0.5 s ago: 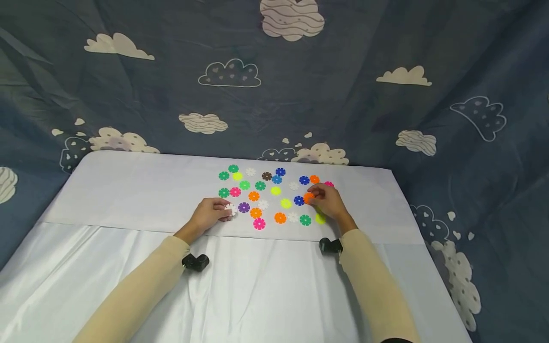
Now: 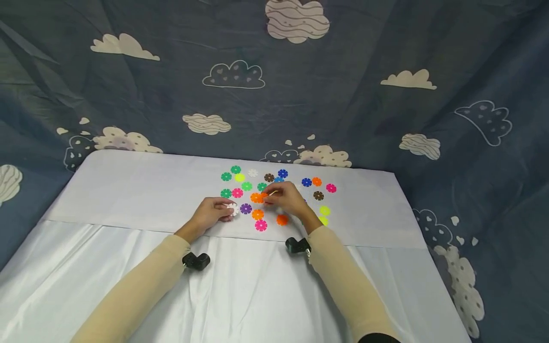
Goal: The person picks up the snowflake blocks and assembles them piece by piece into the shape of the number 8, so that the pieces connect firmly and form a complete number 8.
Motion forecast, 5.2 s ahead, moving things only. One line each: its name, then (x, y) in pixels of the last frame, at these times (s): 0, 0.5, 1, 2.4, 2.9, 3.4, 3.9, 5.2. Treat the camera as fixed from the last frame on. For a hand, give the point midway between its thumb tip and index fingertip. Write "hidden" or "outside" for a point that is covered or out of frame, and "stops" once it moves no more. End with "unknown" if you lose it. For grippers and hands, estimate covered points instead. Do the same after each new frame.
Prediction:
white snowflake block: (233, 209) (235, 205) (234, 206) (237, 216) (234, 215) (235, 215) (236, 215) (230, 224)
orange snowflake block: (262, 197) (243, 199) (241, 200) (235, 205) (234, 203) (235, 205) (235, 205) (231, 214)
purple snowflake block: (246, 209) (246, 209) (246, 209) (246, 209) (243, 211) (238, 193) (235, 195) (232, 205)
right hand: (272, 197) (254, 198) (252, 197) (256, 204) (254, 209) (249, 190) (246, 192) (273, 194)

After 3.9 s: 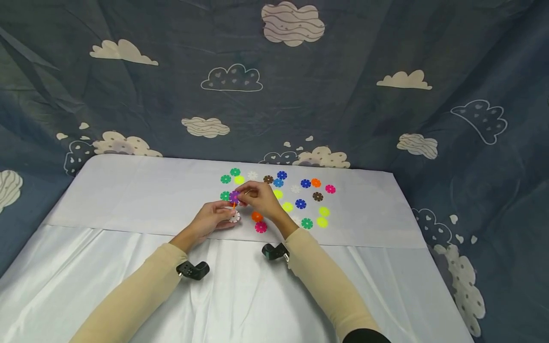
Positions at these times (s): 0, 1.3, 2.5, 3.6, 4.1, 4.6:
white snowflake block: (235, 216) (230, 225) (229, 228) (247, 236) stops
orange snowflake block: (234, 207) (231, 216) (229, 218) (242, 228) stops
purple snowflake block: (234, 197) (232, 207) (232, 209) (236, 221) stops
orange snowflake block: (255, 199) (255, 199) (238, 203) (239, 210) (233, 211) (232, 211)
right hand: (246, 193) (272, 195) (248, 202) (248, 207) (262, 211) (263, 214)

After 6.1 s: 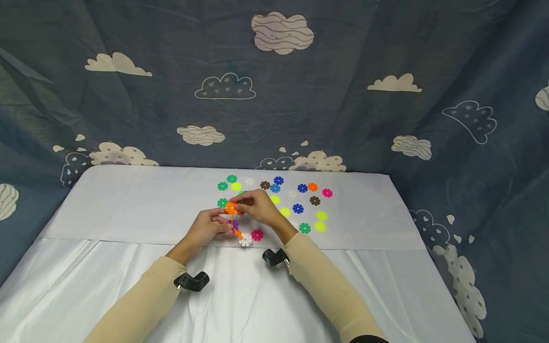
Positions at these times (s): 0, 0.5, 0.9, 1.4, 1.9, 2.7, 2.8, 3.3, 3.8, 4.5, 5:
white snowflake block: (245, 240) (246, 242) (242, 244) (243, 243) (244, 246) (245, 249) (244, 252) (258, 243) stops
orange snowflake block: (238, 233) (239, 236) (236, 237) (236, 237) (237, 239) (237, 243) (236, 245) (249, 242) stops
purple snowflake block: (234, 225) (231, 228) (229, 230) (229, 230) (230, 231) (229, 236) (230, 237) (240, 240) stops
orange snowflake block: (232, 217) (231, 220) (229, 221) (229, 221) (230, 222) (229, 227) (229, 228) (235, 234) stops
orange snowflake block: (232, 208) (230, 210) (228, 211) (227, 213) (229, 213) (229, 218) (229, 218) (231, 226) stops
white snowflake block: hidden hidden (260, 214) (252, 208) (237, 205) (234, 211) (234, 211) (230, 215) stops
pink snowflake block: (257, 234) (257, 234) (257, 234) (257, 234) (257, 234) (257, 234) (257, 234) (257, 234) (257, 234) (240, 207) (233, 207)
right hand: (241, 205) (241, 206) (262, 207) (259, 207) (246, 201) (245, 207) (244, 207) (238, 211) (262, 226) (250, 203) (241, 202)

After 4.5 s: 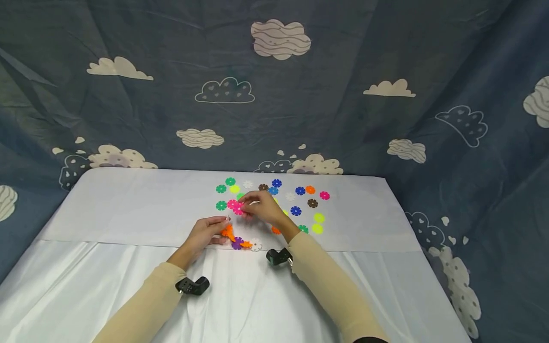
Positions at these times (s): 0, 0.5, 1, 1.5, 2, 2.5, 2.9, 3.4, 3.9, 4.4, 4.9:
white snowflake block: (256, 245) (257, 245) (256, 245) (256, 247) (260, 242) (259, 242) (259, 242) (259, 242) (258, 242) (258, 241) (262, 233)
orange snowflake block: (246, 245) (246, 244) (246, 245) (246, 246) (251, 245) (251, 244) (251, 244) (252, 245) (251, 245) (251, 246) (258, 240)
purple snowflake block: (238, 243) (238, 242) (236, 244) (237, 244) (241, 246) (242, 245) (242, 244) (242, 246) (242, 247) (242, 247) (250, 244)
orange snowflake block: (232, 237) (232, 238) (231, 238) (231, 239) (234, 243) (234, 242) (235, 241) (235, 243) (234, 243) (234, 244) (242, 243)
orange snowflake block: (227, 230) (227, 230) (227, 231) (227, 231) (227, 237) (226, 236) (227, 235) (227, 236) (227, 237) (226, 238) (233, 240)
white snowflake block: (229, 220) (228, 219) (227, 222) (228, 222) (226, 226) (225, 227) (225, 225) (225, 227) (225, 228) (224, 229) (227, 233)
pink snowflake block: (238, 209) (232, 209) (230, 212) (228, 213) (226, 217) (224, 217) (224, 217) (225, 217) (225, 219) (224, 219) (223, 225)
orange snowflake block: (275, 231) hidden hidden hidden hidden (277, 229) (275, 224) (235, 208) (230, 211) (228, 212) (226, 213)
right hand: (248, 205) (240, 204) (238, 207) (235, 208) (242, 209) (286, 226) (281, 221) (245, 207) (240, 208) (237, 211) (233, 212)

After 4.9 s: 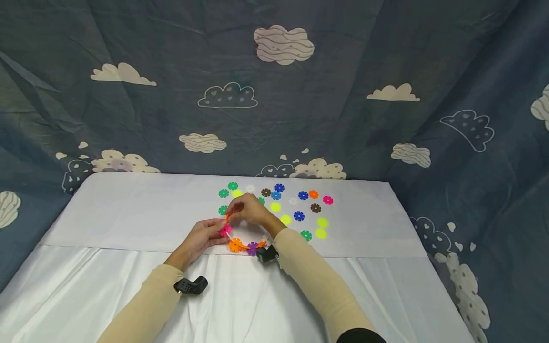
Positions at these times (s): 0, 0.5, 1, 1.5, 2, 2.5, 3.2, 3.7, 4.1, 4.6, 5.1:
white snowflake block: (265, 238) (267, 231) (267, 233) (266, 232) hidden hidden hidden (266, 223) (266, 223) hidden hidden
orange snowflake block: (261, 245) (261, 238) (261, 238) (261, 238) (262, 238) (259, 246) (262, 237) (263, 231) stops
purple snowflake block: (253, 249) (255, 243) (255, 244) (254, 243) (255, 243) (251, 251) (259, 239) stops
orange snowflake block: (228, 218) (224, 221) (225, 220) (224, 220) (225, 220) (224, 224) (224, 228) stops
neon yellow snowflake block: (286, 220) (286, 220) (285, 219) (245, 207) (227, 210) (225, 215) (222, 218) stops
neon yellow snowflake block: (275, 207) (275, 207) (275, 207) (275, 207) (275, 207) (275, 207) (275, 207) (275, 206) (268, 205) (230, 210) (228, 212)
right hand: (236, 216) (280, 212) (291, 219) (255, 204) (237, 207) (235, 211) (232, 213) (283, 203) (276, 204) (240, 208) (239, 208)

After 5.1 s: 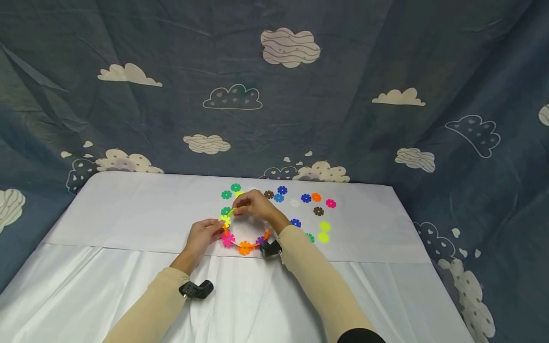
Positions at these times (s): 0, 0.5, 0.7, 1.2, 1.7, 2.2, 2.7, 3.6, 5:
pink snowflake block: (228, 240) (227, 242) (225, 244) (232, 241) (233, 245) (233, 244) (233, 245) (233, 246) (234, 251)
orange snowflake block: (226, 232) (226, 232) (225, 234) (228, 233) (228, 238) (227, 237) (227, 238) (228, 239) (226, 245)
neon yellow snowflake block: (226, 221) (226, 222) (225, 224) (222, 225) (222, 231) (223, 230) (223, 231) (223, 231) (221, 238)
neon yellow snowflake block: (231, 213) (229, 215) (229, 216) (223, 216) (224, 223) (226, 220) (225, 220) (226, 221) (222, 228)
dark blue snowflake block: (296, 224) (296, 224) (296, 224) (296, 224) (296, 224) (295, 223) (278, 211) (228, 212) (223, 220)
right hand: (242, 210) (240, 213) (239, 214) (231, 214) (242, 211) (301, 221) (285, 208) (238, 207) (300, 235)

